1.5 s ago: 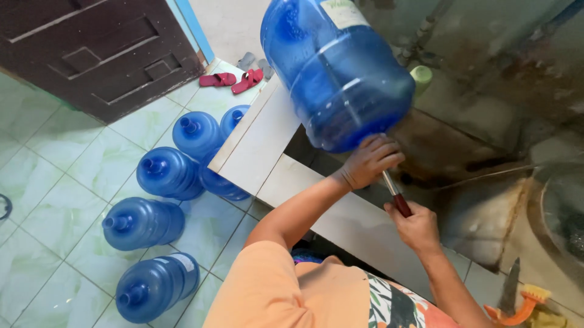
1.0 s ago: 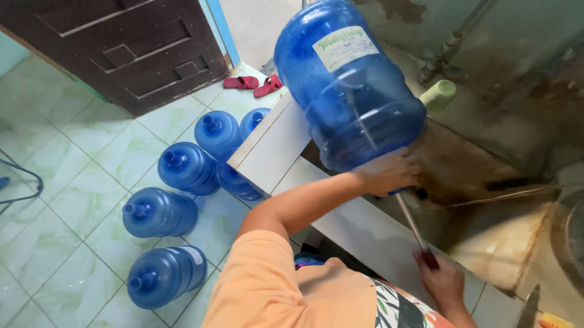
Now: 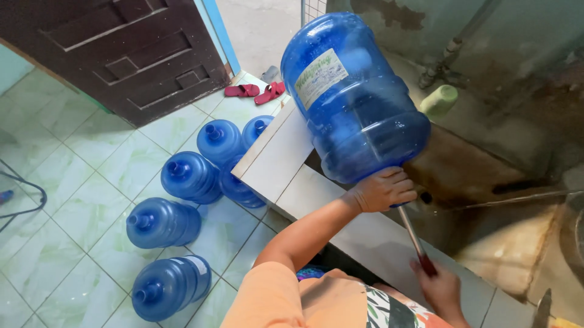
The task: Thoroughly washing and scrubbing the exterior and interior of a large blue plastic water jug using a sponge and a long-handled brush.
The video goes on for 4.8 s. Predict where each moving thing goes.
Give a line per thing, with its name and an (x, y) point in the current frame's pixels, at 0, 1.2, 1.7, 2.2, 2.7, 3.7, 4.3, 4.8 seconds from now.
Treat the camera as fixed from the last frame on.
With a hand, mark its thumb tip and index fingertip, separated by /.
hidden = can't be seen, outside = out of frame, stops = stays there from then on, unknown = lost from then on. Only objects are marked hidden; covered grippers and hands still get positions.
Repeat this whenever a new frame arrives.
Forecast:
long metal brush with red handle: (404, 217) (402, 214) (403, 212) (394, 209) (393, 205) (392, 210) (385, 212) (396, 207)
left hand: (400, 199)/(411, 193) (406, 196)/(415, 193) (407, 196)/(415, 192) (398, 193)/(408, 190) (401, 195)/(416, 187) (387, 202)/(403, 190) (388, 201)/(400, 193) (388, 186)/(402, 180)
right hand: (411, 257)/(419, 255) (406, 257)/(415, 272) (403, 243)/(412, 256) (399, 258)/(408, 272) (387, 227)/(395, 241) (409, 269)/(416, 276) (383, 239)/(392, 253) (424, 282)/(428, 287)

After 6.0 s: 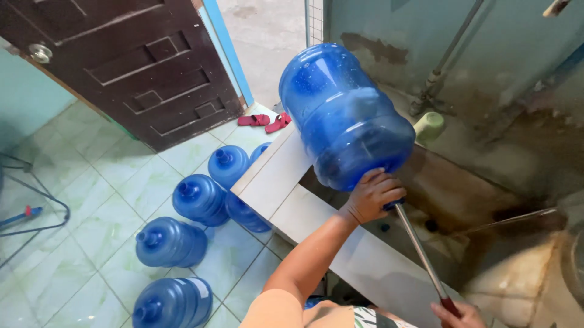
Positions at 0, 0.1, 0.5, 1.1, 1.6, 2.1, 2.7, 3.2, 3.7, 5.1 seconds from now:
large blue plastic water jug: (347, 118) (347, 118) (349, 115) (323, 116) (343, 125) (342, 123) (344, 126) (342, 124) (340, 122) (346, 116)
long metal brush with red handle: (404, 219) (395, 217) (408, 209) (391, 203) (411, 220) (401, 218) (413, 213) (399, 217) (410, 212) (420, 213)
left hand: (389, 206)/(403, 191) (392, 209)/(406, 193) (402, 200)/(408, 181) (379, 186)/(386, 180) (400, 213)/(411, 202) (395, 213)/(409, 200) (399, 214)/(412, 202) (396, 207)/(406, 197) (393, 205)/(410, 188) (402, 207)/(418, 196)
right hand: (430, 299)/(439, 307) (412, 281)/(425, 292) (440, 282)/(451, 294) (439, 287)/(443, 285) (434, 273)/(442, 278) (412, 252)/(420, 264) (427, 236)/(437, 236) (404, 246)/(413, 253) (458, 292)/(462, 298) (451, 274)/(462, 278)

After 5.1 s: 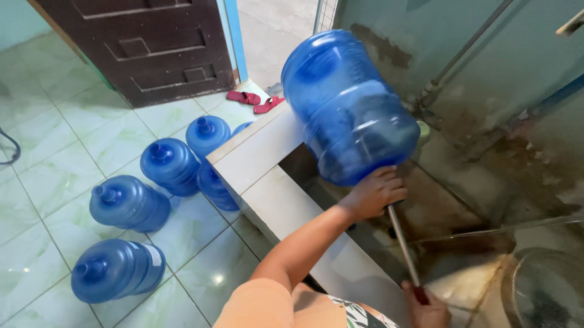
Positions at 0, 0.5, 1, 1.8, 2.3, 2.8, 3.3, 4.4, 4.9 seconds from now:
large blue plastic water jug: (349, 109) (332, 114) (341, 121) (342, 114) (341, 116) (336, 108) (336, 106) (344, 102) (334, 110)
long metal brush with red handle: (395, 220) (401, 223) (406, 227) (397, 221) (417, 220) (391, 216) (387, 210) (412, 200) (399, 206)
left hand: (384, 208)/(401, 200) (379, 203)/(393, 195) (387, 213)/(405, 204) (386, 215)/(408, 197) (381, 205)/(401, 195) (376, 206)/(396, 189) (383, 197)/(397, 183) (379, 183)/(399, 176) (372, 193)/(389, 187)

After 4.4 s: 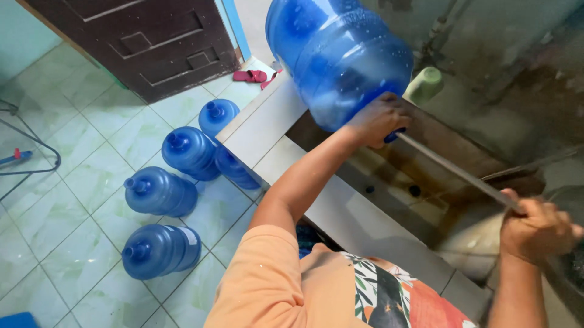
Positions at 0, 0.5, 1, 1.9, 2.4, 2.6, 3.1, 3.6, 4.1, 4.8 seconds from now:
large blue plastic water jug: (339, 56) (328, 67) (309, 69) (319, 64) (310, 69) (313, 66) (313, 71) (310, 72) (310, 75) (302, 77)
long metal brush with red handle: (423, 151) (413, 161) (393, 161) (398, 159) (398, 166) (395, 166) (392, 172) (388, 174) (396, 174) (389, 175)
left hand: (386, 138)/(406, 127) (379, 149)/(396, 140) (370, 151)/(389, 133) (366, 147)/(386, 131) (368, 151)/(383, 143) (363, 156)/(379, 149) (365, 160)/(379, 155) (367, 163)/(385, 150) (370, 165)/(384, 153) (374, 152)/(384, 142)
right hand: (514, 195)/(518, 206) (489, 221)/(507, 243) (430, 236)/(437, 247) (461, 240)/(454, 231) (426, 235)/(432, 245) (440, 228)/(434, 222) (415, 229)/(420, 239) (406, 229)/(415, 243) (432, 219)/(430, 214) (408, 229)/(408, 235)

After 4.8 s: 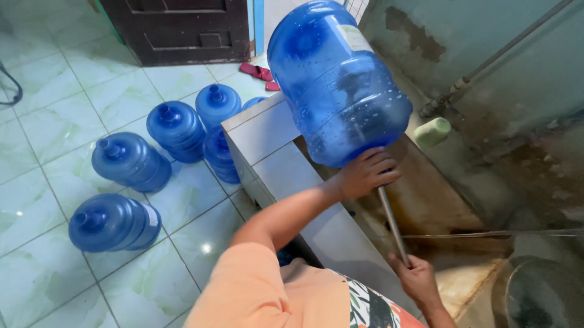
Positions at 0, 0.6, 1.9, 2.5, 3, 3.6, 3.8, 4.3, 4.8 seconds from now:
large blue plastic water jug: (339, 87) (346, 86) (340, 83) (338, 82) (328, 84) (324, 77) (323, 78) (327, 79) (314, 82)
long metal brush with red handle: (386, 202) (389, 201) (397, 189) (398, 195) (378, 196) (384, 188) (412, 179) (412, 183) (384, 190)
left hand: (387, 177)/(401, 171) (380, 182)/(395, 176) (382, 176)/(403, 165) (374, 181)/(396, 171) (376, 172)/(389, 165) (368, 165)/(381, 159) (370, 166)/(384, 159) (385, 163)/(397, 157) (377, 162)/(385, 153)
right hand: (392, 258)/(391, 264) (403, 262)/(399, 261) (427, 264)/(425, 268) (429, 253)/(428, 250) (397, 263)/(400, 269) (400, 269)/(401, 273) (490, 234)/(498, 254) (457, 237)/(462, 262) (398, 260)/(399, 266)

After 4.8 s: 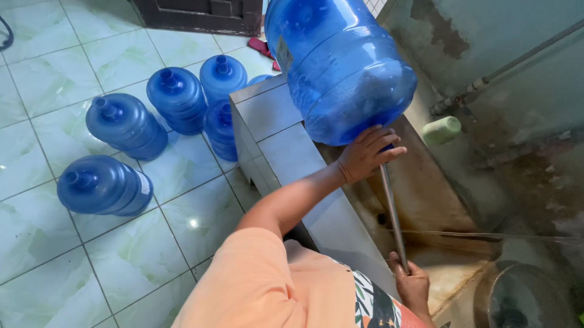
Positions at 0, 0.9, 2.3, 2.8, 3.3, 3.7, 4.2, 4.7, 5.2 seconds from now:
large blue plastic water jug: (339, 66) (344, 62) (358, 78) (353, 80) (354, 83) (354, 85) (350, 73) (361, 65) (348, 57)
long metal brush with red handle: (388, 187) (409, 180) (394, 205) (382, 206) (413, 204) (393, 208) (382, 201) (430, 186) (384, 184)
left hand: (391, 157)/(401, 149) (378, 158)/(393, 151) (384, 188)/(395, 184) (394, 182)/(404, 177) (401, 181)/(407, 179) (396, 186)/(401, 181) (390, 174)/(400, 166) (390, 163)/(417, 150) (383, 146)/(401, 132)
right hand: (394, 256)/(393, 262) (458, 237)/(463, 251) (410, 240)/(416, 249) (385, 250)/(386, 260) (439, 242)/(446, 258) (404, 258)/(404, 260) (381, 277)/(386, 294) (518, 275)/(514, 294) (389, 274)/(392, 294)

